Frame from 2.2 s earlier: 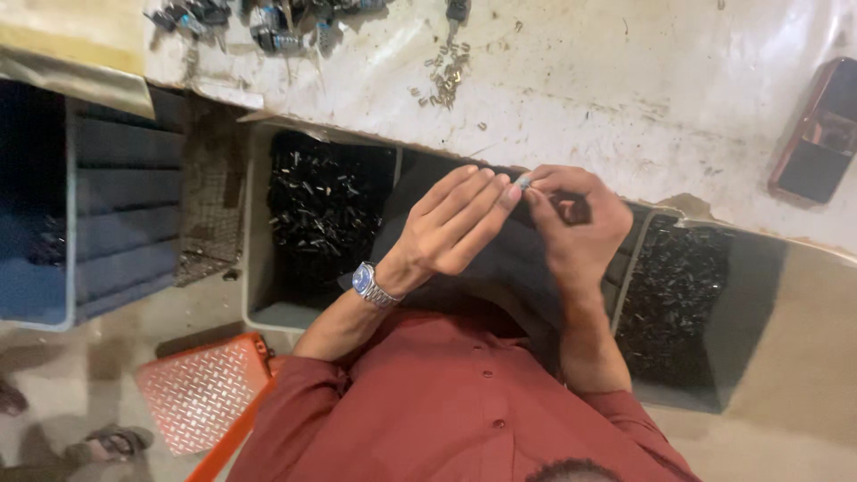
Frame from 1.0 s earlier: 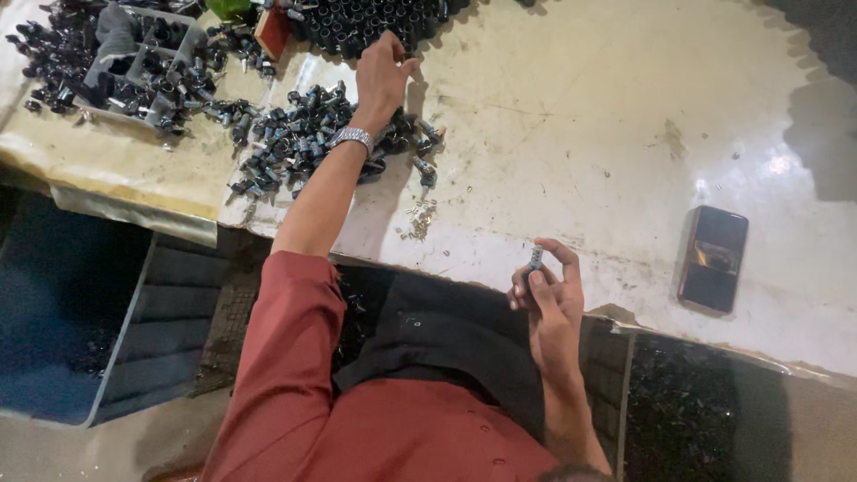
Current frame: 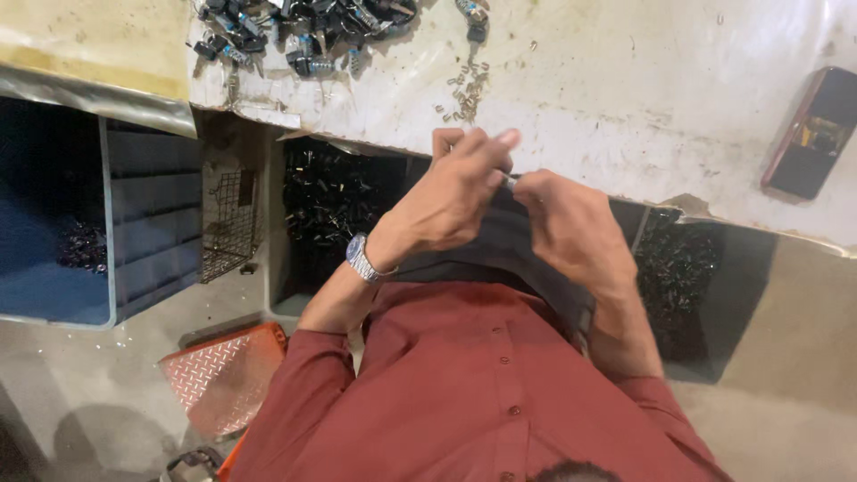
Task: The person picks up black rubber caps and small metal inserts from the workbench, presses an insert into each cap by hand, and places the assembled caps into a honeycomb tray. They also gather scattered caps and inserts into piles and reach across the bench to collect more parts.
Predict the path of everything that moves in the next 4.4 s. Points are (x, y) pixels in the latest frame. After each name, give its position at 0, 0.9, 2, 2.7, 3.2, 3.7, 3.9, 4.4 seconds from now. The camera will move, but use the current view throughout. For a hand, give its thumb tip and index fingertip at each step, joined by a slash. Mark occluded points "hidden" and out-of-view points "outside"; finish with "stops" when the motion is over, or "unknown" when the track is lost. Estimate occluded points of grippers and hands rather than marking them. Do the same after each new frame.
left hand: (491, 176)/(516, 134) (383, 103)/(392, 71) (388, 99)/(387, 83) stops
right hand: (520, 199)/(524, 189) outside outside outside outside outside outside outside

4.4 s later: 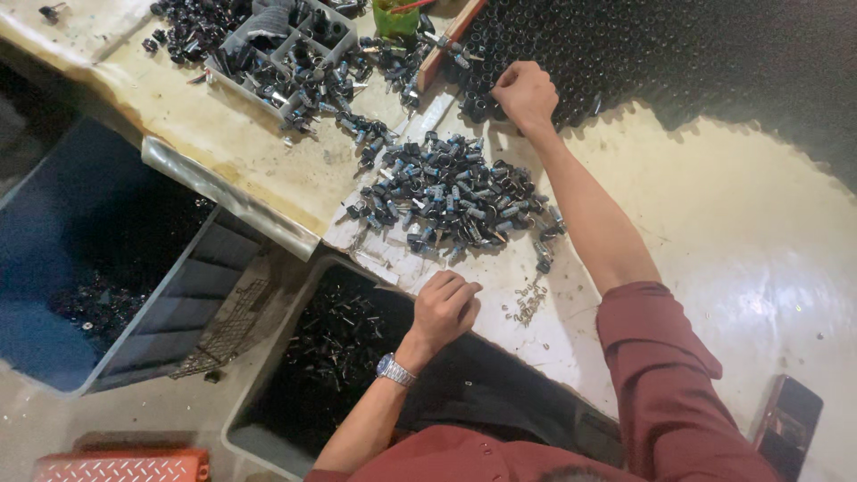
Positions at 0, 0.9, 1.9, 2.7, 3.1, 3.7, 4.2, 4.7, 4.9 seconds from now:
left hand: (472, 295)/(477, 290) (473, 295)/(479, 289) (472, 294)/(478, 289) (471, 294)/(477, 288) (471, 293)/(477, 289) (467, 297)/(473, 292) (464, 297)/(471, 293) (441, 231)/(455, 221) (434, 40)/(445, 32)
right hand: (494, 84)/(495, 79) (517, 95)/(503, 80) (498, 95)/(515, 88) (509, 102)/(513, 96) (532, 72)/(531, 62) (439, 54)/(449, 26) (444, 37)/(461, 20) (498, 111)/(491, 103) (503, 153)/(499, 130)

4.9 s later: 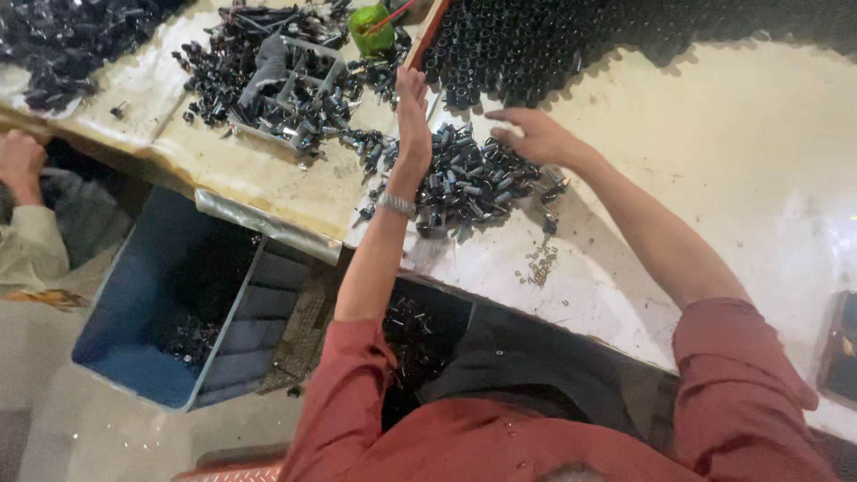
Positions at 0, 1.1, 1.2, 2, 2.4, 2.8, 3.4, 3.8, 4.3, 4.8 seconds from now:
batch of upright black caps: (529, 37) (529, 37) (529, 37) (529, 37) (529, 37) (529, 37) (529, 37) (550, 11) (572, 31) (617, 49)
left hand: (391, 46)/(406, 36) (432, 11)/(425, 15) (429, 14)/(429, 19) (423, 14)/(431, 19) (415, 16)/(423, 17) (404, 19)/(423, 14) (395, 25)/(419, 15) (414, 3)/(415, 5) outside outside
right hand: (485, 129)/(479, 109) (582, 55)/(597, 53) (581, 58)/(595, 52) (554, 62)/(577, 65) (563, 61)/(580, 60) (567, 65)/(581, 54) (554, 88)/(551, 75) (477, 105)/(455, 101) (510, 84)/(494, 68) (558, 87)/(544, 70)

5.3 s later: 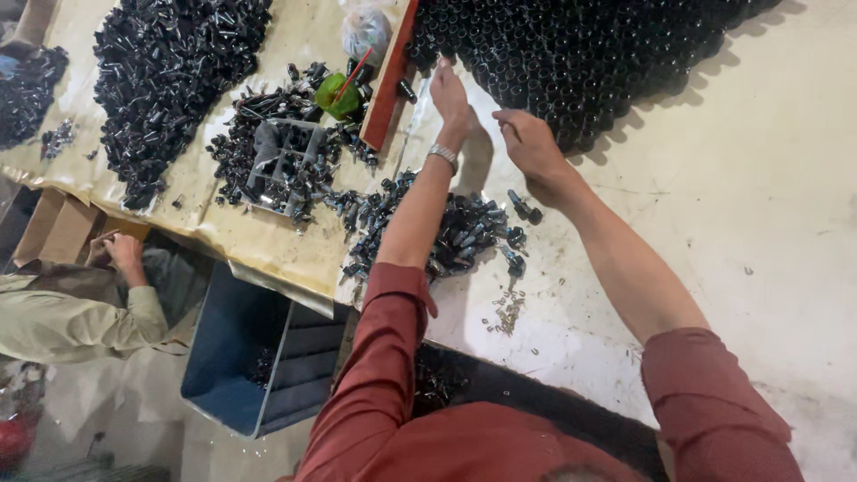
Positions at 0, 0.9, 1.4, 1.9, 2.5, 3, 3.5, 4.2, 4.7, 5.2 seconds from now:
batch of upright black caps: (569, 56) (569, 56) (569, 56) (569, 56) (569, 56) outside (561, 13) (561, 37) (566, 25) (571, 31)
left hand: (433, 26)/(449, 28) (430, 87)/(418, 78) unknown
right hand: (496, 115)/(483, 103) (486, 132)/(479, 126) (529, 196)/(529, 185) (535, 222)/(538, 197) (537, 214)/(534, 200) (539, 210)/(536, 198) (536, 211)/(537, 200) (538, 212)/(538, 203) (535, 211)/(534, 200) (531, 212)/(531, 202)

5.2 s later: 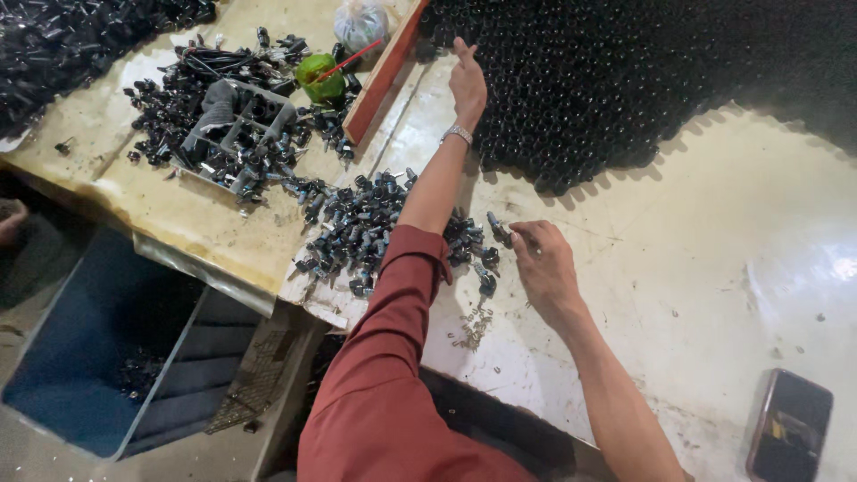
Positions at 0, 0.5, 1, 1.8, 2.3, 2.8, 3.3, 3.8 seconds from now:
black rubber cap: (426, 52) (440, 51) (452, 130) (477, 293) (490, 351) (515, 367) (522, 371) hidden
left hand: (453, 8)/(475, 23) (446, 33)/(445, 11) (456, 41)/(467, 30) (504, 293)/(509, 281) (516, 360)/(510, 327) (522, 384)/(523, 332) (519, 382)/(524, 361) (470, 220)/(465, 203)
right hand: (514, 237)/(513, 229) (519, 237)/(516, 228) (518, 238)/(514, 230) (510, 291)/(513, 275) (541, 356)/(544, 354) (528, 372)/(530, 367) (531, 379)/(525, 370) (586, 400)/(593, 380)

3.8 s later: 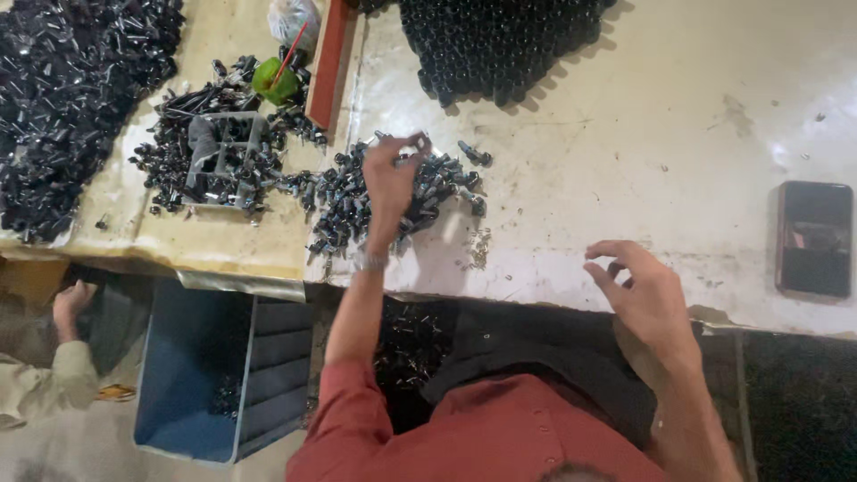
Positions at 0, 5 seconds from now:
left hand: (434, 151)/(424, 138) (454, 278)/(473, 261)
right hand: (585, 269)/(587, 248) (518, 328)/(520, 289)

